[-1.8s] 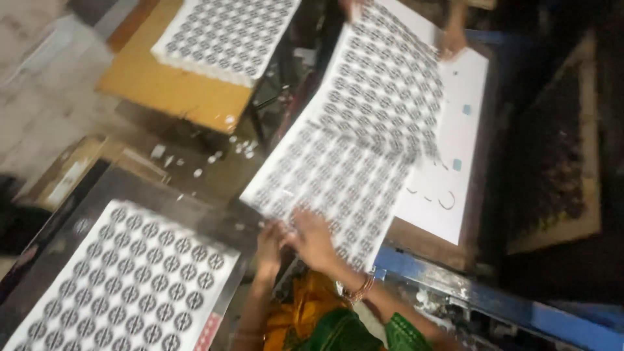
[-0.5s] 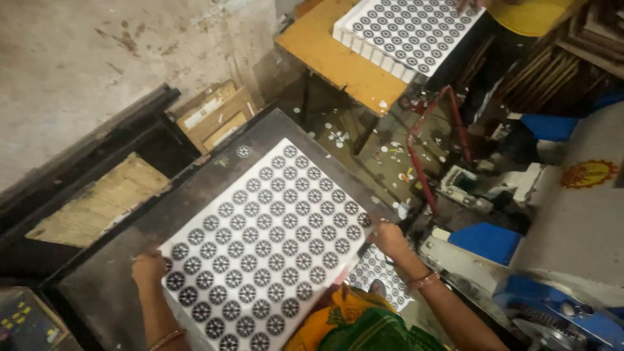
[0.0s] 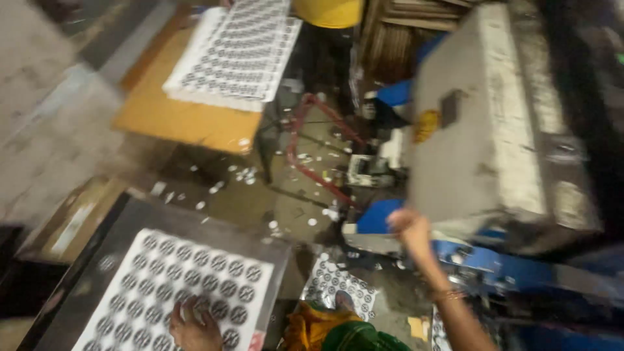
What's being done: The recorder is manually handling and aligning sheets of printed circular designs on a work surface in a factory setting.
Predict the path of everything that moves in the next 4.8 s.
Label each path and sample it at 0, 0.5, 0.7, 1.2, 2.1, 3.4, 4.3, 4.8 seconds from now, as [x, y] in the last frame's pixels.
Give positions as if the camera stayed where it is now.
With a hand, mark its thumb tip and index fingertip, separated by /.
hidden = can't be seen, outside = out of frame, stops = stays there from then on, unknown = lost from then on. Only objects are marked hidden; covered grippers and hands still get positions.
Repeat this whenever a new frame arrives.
white sheet of black wheel prints: [171, 302] [257, 254] [257, 254] hidden hidden hidden hidden hidden
white sheet of black wheel prints: hidden [456, 121] [355, 179] outside outside outside hidden hidden
white sheet of black wheel prints: [244, 44] [244, 44] [244, 44] [244, 44] hidden [285, 215] outside [188, 316]
left hand: [202, 313]/[190, 301] [304, 252]/[299, 242] [305, 234]/[306, 229] outside outside [230, 289]/[225, 284] outside [169, 340]/[157, 336]
right hand: [395, 219]/[395, 224] [418, 158]/[432, 148] [326, 229]/[332, 207] [243, 313]/[235, 300] [276, 292]/[264, 260] [305, 268]/[297, 253] [286, 289]/[276, 255] [339, 260]/[338, 251]

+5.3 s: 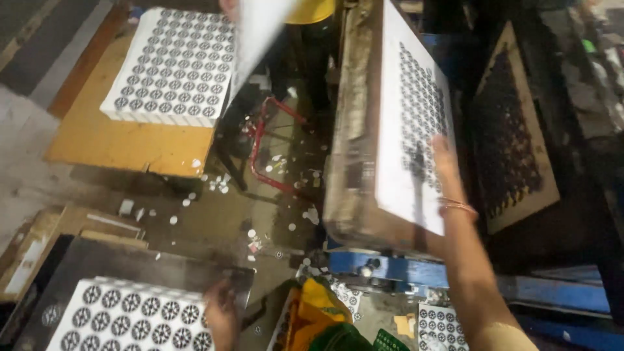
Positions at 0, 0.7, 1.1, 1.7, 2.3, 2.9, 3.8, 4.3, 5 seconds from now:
white sheet of black wheel prints: [419, 117] outside outside outside [129, 342] outside hidden hidden hidden
white sheet of black wheel prints: [258, 34] [258, 34] hidden hidden hidden [262, 219] outside outside [147, 334]
white sheet of black wheel prints: [175, 63] [175, 63] [175, 63] [175, 63] [175, 63] [175, 63] hidden hidden [429, 123]
left hand: [233, 292]/[226, 280] outside outside outside [184, 326]/[171, 318] [224, 277]/[221, 281] outside outside [244, 290]/[242, 280]
right hand: [428, 146]/[428, 147] outside/[183, 340] outside/[168, 331] [230, 335]/[216, 305] [469, 162]/[452, 169] [246, 307]/[241, 281] [226, 343]/[197, 302] [230, 330]/[223, 304] [436, 147]/[437, 145]

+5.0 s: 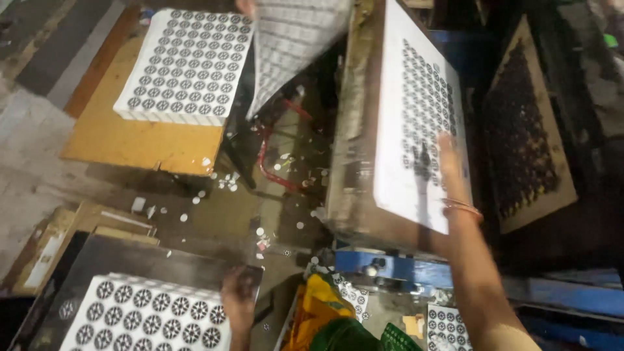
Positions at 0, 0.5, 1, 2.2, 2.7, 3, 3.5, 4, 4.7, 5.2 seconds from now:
white sheet of black wheel prints: [427, 117] [228, 237] outside [143, 333] [138, 347] [138, 347] hidden hidden hidden hidden
white sheet of black wheel prints: [297, 44] [297, 44] hidden hidden [347, 193] [241, 246] outside outside [131, 348] outside
white sheet of black wheel prints: [187, 63] [187, 63] [187, 63] [187, 63] [187, 63] [187, 63] hidden hidden hidden [337, 196]
left hand: [245, 280]/[243, 270] [194, 295]/[179, 293] outside [180, 319]/[165, 311] [275, 267]/[272, 257] [189, 305]/[184, 308] outside outside [192, 316]/[180, 307] [282, 256]/[278, 245]
right hand: [435, 141]/[437, 139] [242, 302]/[235, 281] outside/[195, 348] [409, 199]/[408, 200] [313, 211]/[328, 190] [236, 303]/[230, 281] outside/[174, 350] [241, 313]/[220, 281] [417, 185]/[412, 196] [298, 222]/[313, 200]

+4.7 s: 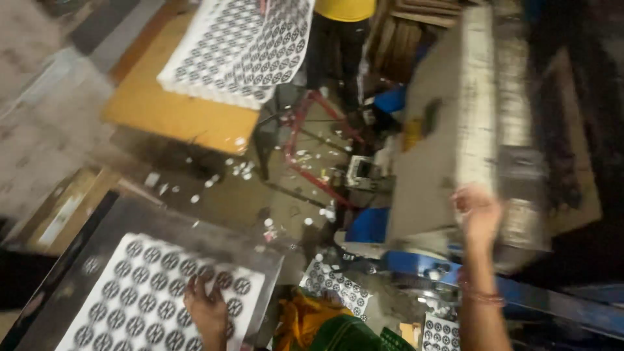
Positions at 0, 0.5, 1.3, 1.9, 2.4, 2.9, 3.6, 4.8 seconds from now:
white sheet of black wheel prints: hidden [371, 190] outside outside [171, 301] [176, 300] hidden hidden
white sheet of black wheel prints: [258, 41] [258, 41] hidden hidden hidden [417, 171] outside [157, 317]
left hand: [218, 284]/[208, 273] [309, 241]/[305, 231] outside outside [199, 290]/[189, 281] [310, 249]/[306, 235] outside [173, 309]/[165, 300]
right hand: [460, 189]/[451, 200] [332, 210]/[348, 192] [231, 323]/[214, 294] [267, 291]/[252, 257] [414, 206]/[409, 211] [373, 182]/[392, 167] [237, 325]/[224, 305] [389, 215]/[388, 224]

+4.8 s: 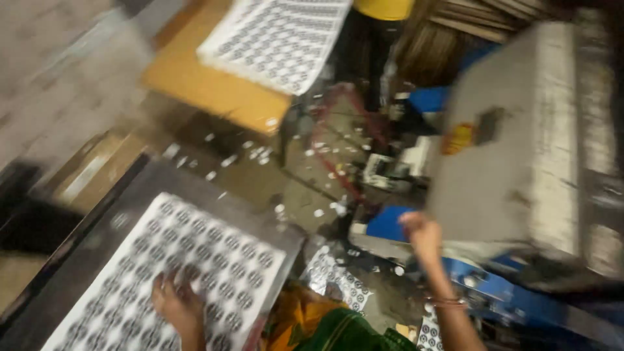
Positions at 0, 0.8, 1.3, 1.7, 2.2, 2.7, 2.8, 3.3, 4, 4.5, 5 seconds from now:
white sheet of black wheel prints: [171, 288] [164, 314] hidden hidden hidden hidden hidden hidden hidden hidden hidden
white sheet of black wheel prints: hidden [347, 188] [151, 348] [165, 335] [175, 328] [225, 247] [225, 248] outside hidden hidden hidden
white sheet of black wheel prints: [283, 39] [283, 39] [283, 39] [283, 39] [283, 39] [283, 39] [526, 138] [319, 202] [169, 333] [184, 323] [214, 251]
left hand: [182, 282]/[175, 272] [276, 231]/[270, 229] outside outside outside [247, 254]/[239, 244] [268, 244]/[263, 235] [249, 242]/[242, 244] outside outside [198, 261]/[187, 256]
right hand: [409, 217]/[406, 226] [316, 251]/[311, 230] [248, 310]/[238, 289] [298, 278]/[284, 238] [305, 266]/[302, 250] [578, 166]/[572, 164] [523, 165]/[519, 166] [304, 263]/[298, 243] [296, 275]/[277, 237] [301, 262]/[301, 239] [538, 196]/[525, 198]

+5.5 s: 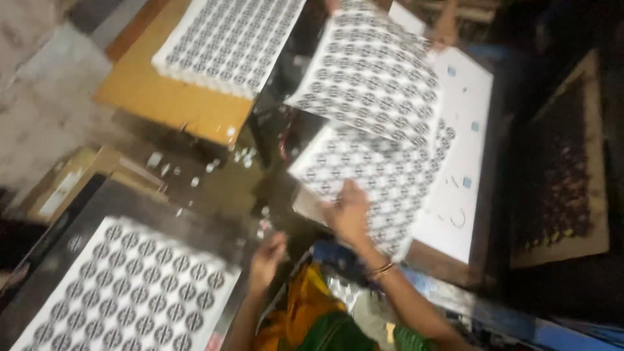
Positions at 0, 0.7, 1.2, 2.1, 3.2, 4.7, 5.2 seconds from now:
white sheet of black wheel prints: [366, 185] outside outside [156, 266] outside hidden hidden
white sheet of black wheel prints: [375, 78] [375, 78] [375, 78] [375, 78] [307, 217] hidden outside
white sheet of black wheel prints: [234, 39] [234, 39] [234, 39] [234, 39] [234, 39] [234, 39] [283, 209]
left hand: [276, 246]/[278, 238] outside outside [179, 289]/[174, 280] [306, 223]/[307, 219] unknown
right hand: [322, 207]/[340, 196] [178, 340]/[168, 323] [231, 289]/[228, 262] [554, 173]/[539, 171] [261, 260]/[256, 243] [507, 181]/[502, 183] [248, 264]/[252, 238]

